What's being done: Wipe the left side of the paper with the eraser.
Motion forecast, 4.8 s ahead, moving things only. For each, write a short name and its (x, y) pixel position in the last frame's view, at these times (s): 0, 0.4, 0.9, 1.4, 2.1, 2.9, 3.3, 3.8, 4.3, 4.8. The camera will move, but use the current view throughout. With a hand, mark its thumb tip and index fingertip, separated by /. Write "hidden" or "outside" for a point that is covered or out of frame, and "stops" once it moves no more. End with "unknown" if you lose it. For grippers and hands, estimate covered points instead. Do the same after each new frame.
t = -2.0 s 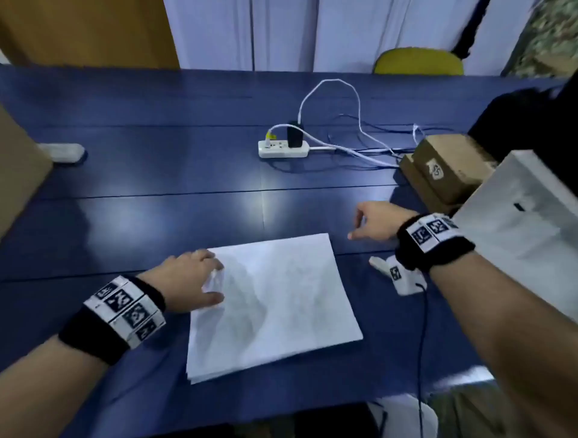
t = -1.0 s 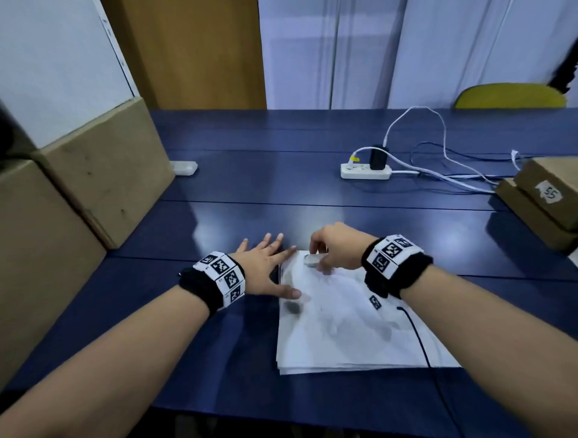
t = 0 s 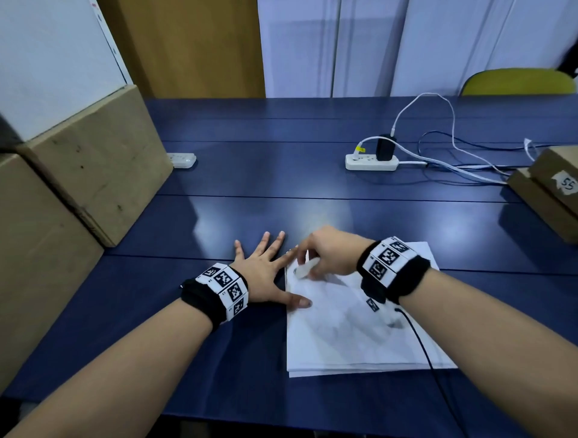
small white eraser: (307, 267) (305, 262) (306, 255) (305, 279) (308, 279) (309, 286) (309, 280) (310, 250) (310, 264) (313, 274)
right hand: (309, 276)/(301, 265) (309, 271)/(301, 259) (310, 262)/(307, 253) (305, 288)/(308, 277) (311, 281)/(312, 274) (312, 283)/(310, 280) (309, 279)/(309, 274) (305, 254)/(309, 248) (307, 268)/(312, 262) (309, 274)/(311, 266)

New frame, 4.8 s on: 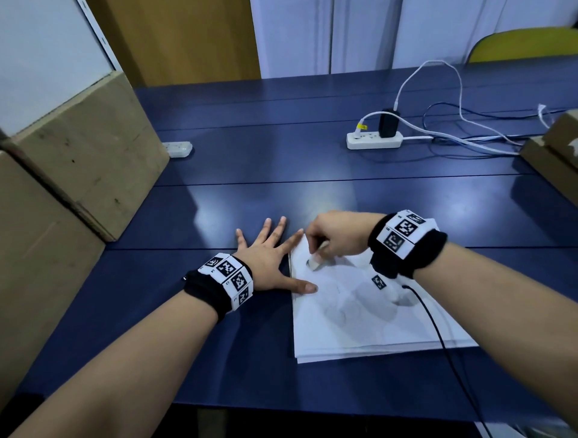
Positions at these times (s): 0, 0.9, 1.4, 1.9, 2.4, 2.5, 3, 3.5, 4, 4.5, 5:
small white eraser: (317, 258) (318, 231) (319, 251) (327, 266) (320, 228) (320, 225) (326, 246) (326, 229) (321, 236) (331, 269) (322, 242)
right hand: (313, 259)/(315, 251) (314, 233)/(319, 229) (320, 252)/(321, 247) (323, 273)/(328, 260) (318, 234)/(321, 229) (318, 226)/(322, 224) (323, 247)/(326, 241) (322, 235)/(329, 231) (321, 238)/(326, 235) (332, 268)/(330, 264) (323, 244)/(322, 240)

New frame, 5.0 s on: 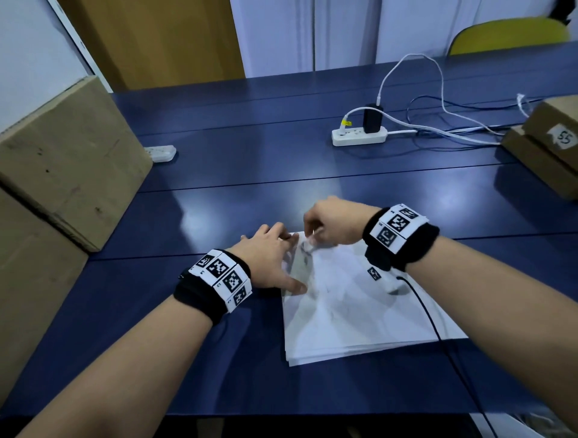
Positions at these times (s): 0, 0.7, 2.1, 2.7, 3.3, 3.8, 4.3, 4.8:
small white eraser: (310, 241) (313, 247) (320, 260) (317, 242) (316, 229) (317, 240) (327, 265) (320, 230)
right hand: (311, 243)/(310, 240) (315, 247)/(316, 242) (322, 259)/(322, 253) (320, 242)/(325, 238) (313, 236)/(320, 230) (319, 242)/(325, 237) (329, 268)/(332, 262) (316, 239)/(325, 231)

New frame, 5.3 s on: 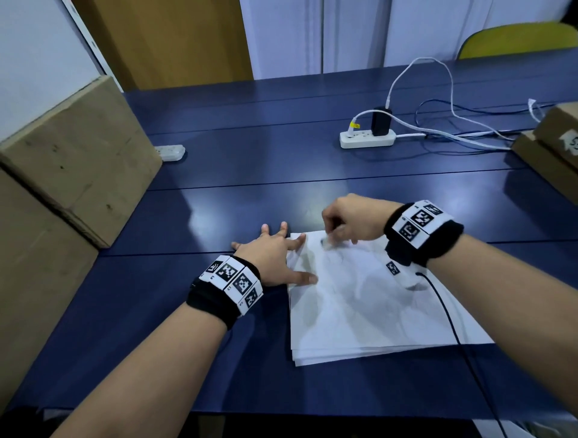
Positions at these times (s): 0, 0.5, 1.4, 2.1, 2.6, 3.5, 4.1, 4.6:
small white eraser: (330, 240) (334, 261) (331, 232) (332, 232) (332, 230) (338, 268) (335, 227) (337, 240)
right hand: (330, 243)/(334, 238) (331, 265)/(336, 256) (324, 239)/(333, 231) (326, 242)/(335, 234) (326, 239)/(335, 231) (335, 273)/(343, 260) (327, 233)/(338, 225) (331, 248)/(342, 238)

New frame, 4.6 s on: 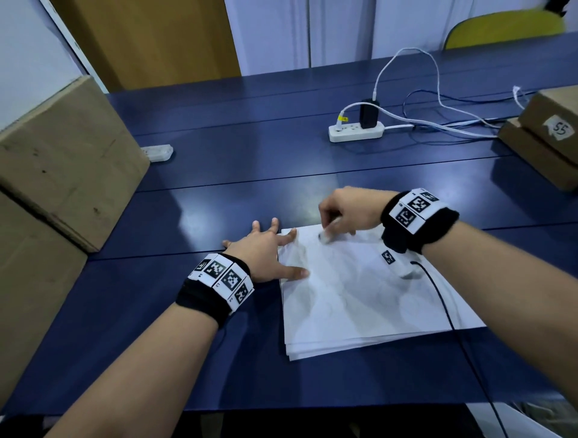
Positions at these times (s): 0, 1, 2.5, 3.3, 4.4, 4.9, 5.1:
small white eraser: (327, 234) (325, 227) (330, 229) (338, 227) (330, 235) (339, 245) (335, 227)
left hand: (309, 276)/(297, 231) (309, 276)/(296, 231) (310, 277)/(297, 232) (312, 270)/(312, 236) stops
right hand: (322, 242)/(332, 231) (320, 237)/(326, 228) (326, 239)/(332, 230) (330, 238)/(337, 229) (326, 244)/(331, 235) (333, 256)/(340, 246) (328, 237)/(335, 229)

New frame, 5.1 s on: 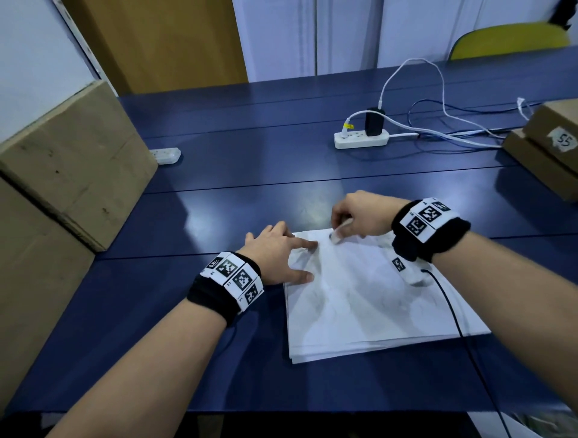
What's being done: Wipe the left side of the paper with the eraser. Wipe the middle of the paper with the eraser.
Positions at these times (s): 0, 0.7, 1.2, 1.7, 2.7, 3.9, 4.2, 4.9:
small white eraser: (340, 232) (348, 255) (329, 269) (313, 323) (312, 311) (317, 319) (318, 323) (320, 295)
left hand: (314, 276)/(316, 240) (315, 276)/(312, 239) (304, 326)/(298, 262) (302, 349)/(293, 261) stops
right hand: (332, 242)/(339, 234) (338, 261)/(343, 252) (317, 278)/(322, 270) (308, 334)/(308, 323) (305, 316)/(306, 308) (310, 330)/(312, 318) (314, 329)/(314, 317) (314, 305)/(315, 295)

